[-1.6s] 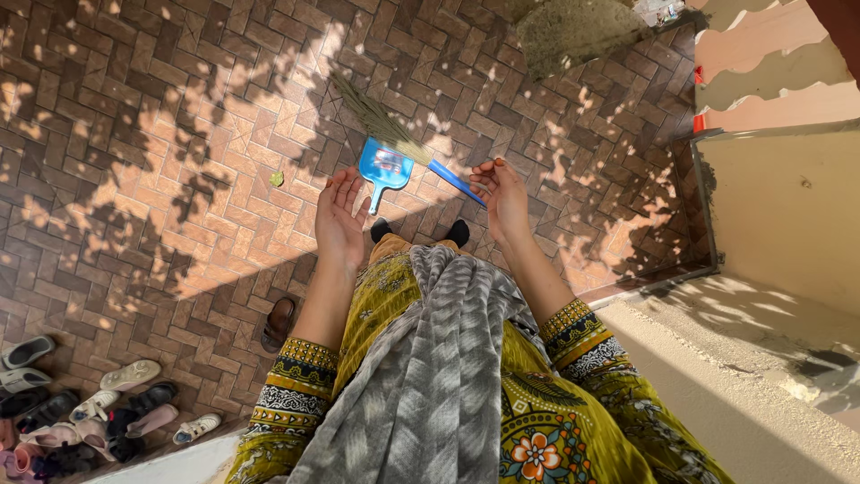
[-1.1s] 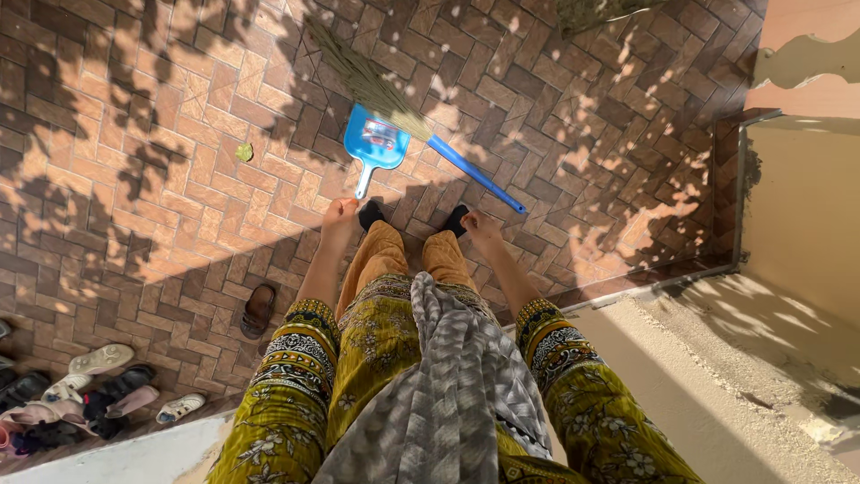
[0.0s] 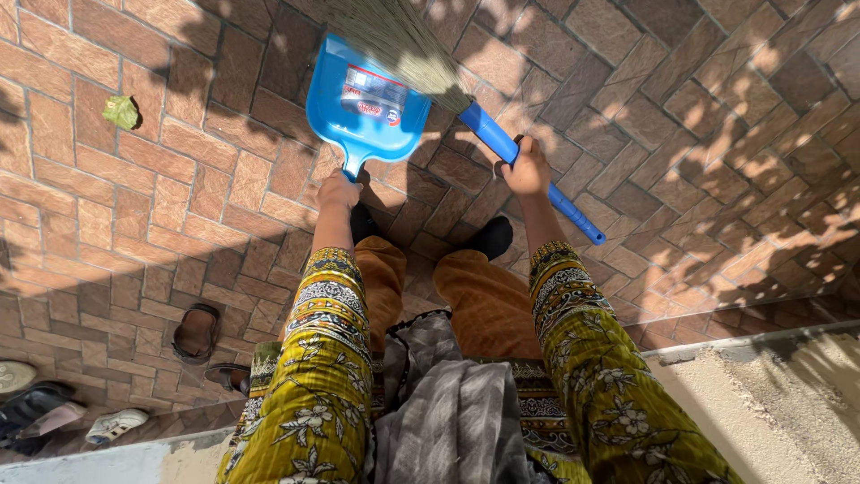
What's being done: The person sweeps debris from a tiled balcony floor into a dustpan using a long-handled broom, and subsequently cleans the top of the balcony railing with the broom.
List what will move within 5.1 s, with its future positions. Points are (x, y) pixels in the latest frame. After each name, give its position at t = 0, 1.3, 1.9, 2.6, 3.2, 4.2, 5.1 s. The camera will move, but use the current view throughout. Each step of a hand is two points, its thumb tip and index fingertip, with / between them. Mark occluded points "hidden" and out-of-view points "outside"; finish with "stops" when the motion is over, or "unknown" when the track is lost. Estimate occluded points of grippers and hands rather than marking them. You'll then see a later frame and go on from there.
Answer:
blue plastic dustpan: (368, 105) outside hidden hidden hidden hidden hidden
grass broom with blue handle: (470, 114) outside outside hidden outside outside hidden
left hand: (363, 185)/(339, 177) outside unknown
right hand: (503, 166)/(520, 145) outside outside outside outside outside outside

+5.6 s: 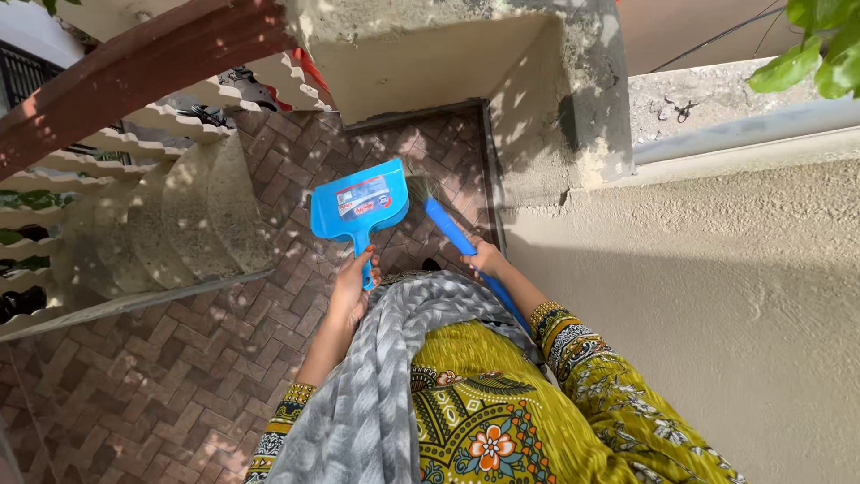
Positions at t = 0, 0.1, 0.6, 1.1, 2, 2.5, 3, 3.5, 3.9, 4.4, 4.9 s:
blue plastic dustpan: (360, 203) (372, 210) (392, 222) (378, 229) (301, 257) (293, 290) (285, 291) (259, 320) (218, 334) (196, 295) (195, 282)
grass broom with blue handle: (431, 206) (443, 196) (477, 160) (431, 190) (390, 224) (420, 207) (347, 217) (287, 243) (320, 200) (246, 180) (208, 174)
left hand: (368, 252)/(373, 248) (381, 258)/(385, 255) (403, 266)/(405, 267) (392, 272)/(394, 270) (350, 307)/(327, 290) (326, 321)/(325, 315) (315, 328)/(313, 317) (289, 357)/(290, 345) (251, 366)/(251, 355) (231, 324)/(231, 316) (232, 307)/(237, 299)
right hand: (461, 261)/(465, 246) (462, 250)/(465, 235) (492, 260)/(506, 244) (458, 246)/(459, 241) (448, 259)/(446, 252) (453, 263)/(456, 240) (424, 274)/(418, 253) (368, 259)/(361, 247) (350, 255)/(358, 240) (328, 222)/(323, 200) (300, 186)/(289, 168)

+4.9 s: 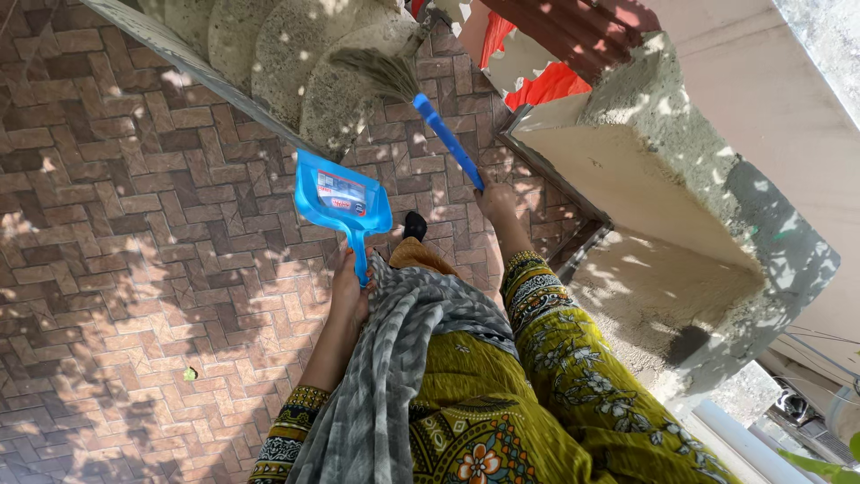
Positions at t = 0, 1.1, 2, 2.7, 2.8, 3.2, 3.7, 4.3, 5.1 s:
blue plastic dustpan: (341, 198) (313, 246) (378, 285) (420, 312) (427, 316) (432, 330) (367, 341) (304, 383) (211, 413)
grass broom with blue handle: (419, 101) (475, 231) (530, 329) (504, 325) (538, 348) (458, 331) (532, 324) (367, 315) (250, 317)
left hand: (354, 253)/(356, 242) (322, 300)/(323, 283) (368, 327)/(371, 313) (407, 351)/(408, 342) (410, 352)/(412, 345) (420, 367)/(422, 358) (374, 370)/(375, 362) (329, 401)/(329, 395) (240, 424)/(242, 416)
right hand: (475, 189)/(481, 166) (473, 307)/(488, 297) (505, 398)/(519, 387) (501, 416)/(516, 399) (514, 428)/(527, 416) (477, 395)/(484, 382) (514, 383)/(524, 367) (434, 375)/(437, 353) (336, 348)/(335, 327)

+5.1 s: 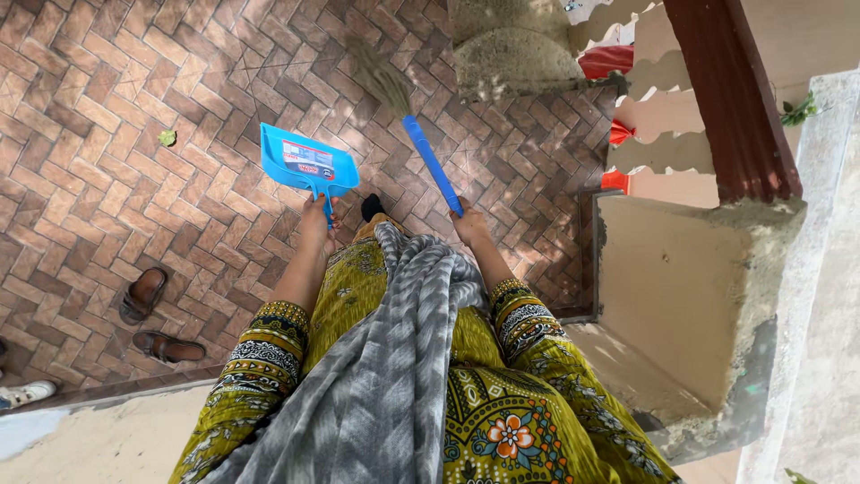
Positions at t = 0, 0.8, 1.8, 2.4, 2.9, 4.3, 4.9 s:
blue plastic dustpan: (309, 163) (229, 196) (438, 333) (521, 344) (539, 331) (548, 330) (515, 341)
grass broom with blue handle: (410, 122) (318, 135) (390, 241) (414, 267) (501, 300) (422, 331) (440, 301)
left hand: (323, 195)/(325, 191) (269, 215)/(269, 210) (462, 320)/(457, 315) (536, 328)/(529, 321) (549, 313)/(541, 309) (558, 311)/(551, 309) (526, 328)/(519, 323)
right hand: (450, 208)/(457, 194) (441, 160)/(425, 137) (470, 170)/(444, 179) (454, 221)/(435, 226) (483, 238)/(483, 253) (446, 289)/(434, 293) (466, 244)/(452, 252)

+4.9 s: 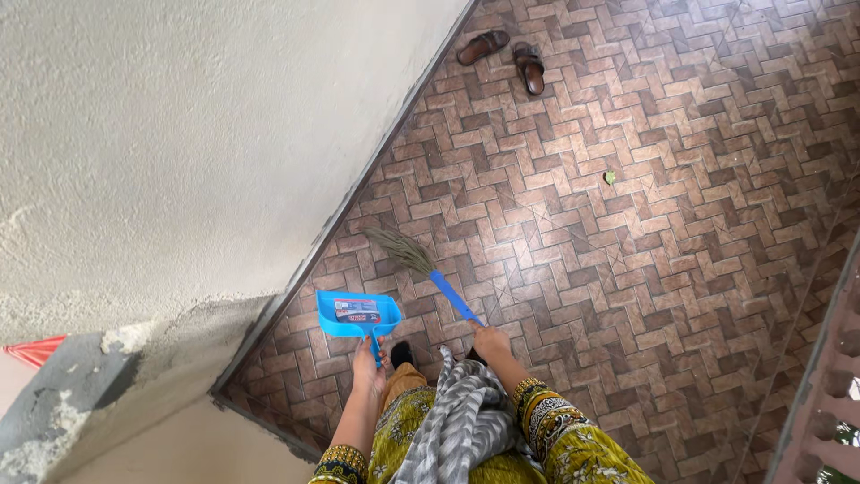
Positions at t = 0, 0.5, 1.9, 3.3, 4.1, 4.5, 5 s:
blue plastic dustpan: (359, 315) (405, 300) (499, 295) (547, 212) (596, 215) (620, 199) (624, 160)
grass broom with blue handle: (435, 276) (479, 263) (640, 305) (638, 310) (606, 312) (657, 292) (595, 242)
left hand: (367, 333)/(372, 329) (409, 315)/(415, 313) (503, 314)/(502, 313) (533, 225)/(534, 228) (576, 219)/(574, 224) (604, 207)/(601, 212) (602, 160)/(598, 166)
right hand: (475, 334)/(469, 316) (519, 343)/(513, 320) (642, 368)/(636, 360) (615, 362)/(610, 355) (562, 327)/(558, 336) (585, 318)/(592, 335) (544, 247)/(541, 257)

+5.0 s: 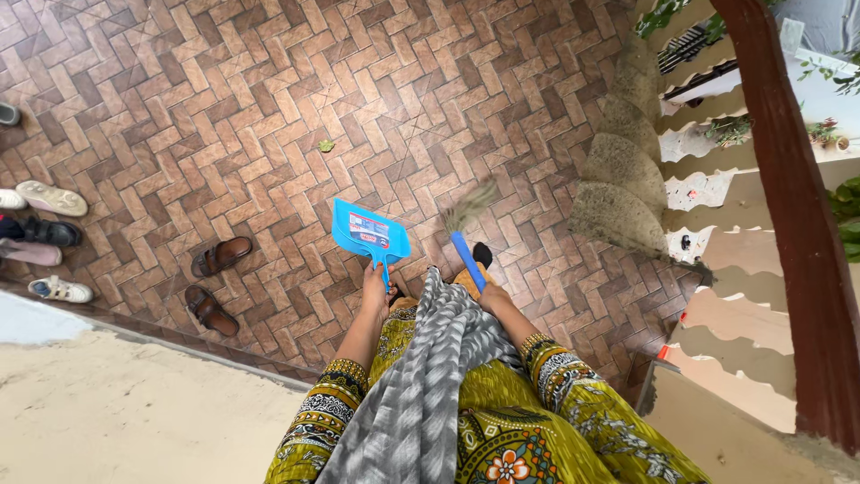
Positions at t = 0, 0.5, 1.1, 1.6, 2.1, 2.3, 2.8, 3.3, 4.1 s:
blue plastic dustpan: (370, 234) (328, 257) (346, 265) (370, 248) (387, 215) (395, 183) (425, 140) (450, 120) (459, 22)
grass broom with blue handle: (456, 235) (461, 234) (393, 242) (512, 241) (447, 182) (479, 148) (553, 157) (529, 90) (486, 23)
left hand: (379, 263)/(381, 258) (340, 276)/(345, 272) (353, 284)/(358, 282) (370, 269)/(375, 268) (387, 236)/(391, 239) (401, 212)/(404, 212) (433, 184)/(422, 171) (450, 148)/(448, 145) (450, 49)/(452, 54)
right hand: (478, 298)/(485, 292) (486, 323)/(503, 305) (432, 305)/(438, 290) (487, 318)/(502, 309) (485, 241)/(486, 230) (507, 237)/(518, 219) (546, 204)/(556, 208) (552, 181)/(563, 165) (525, 98)/(531, 88)

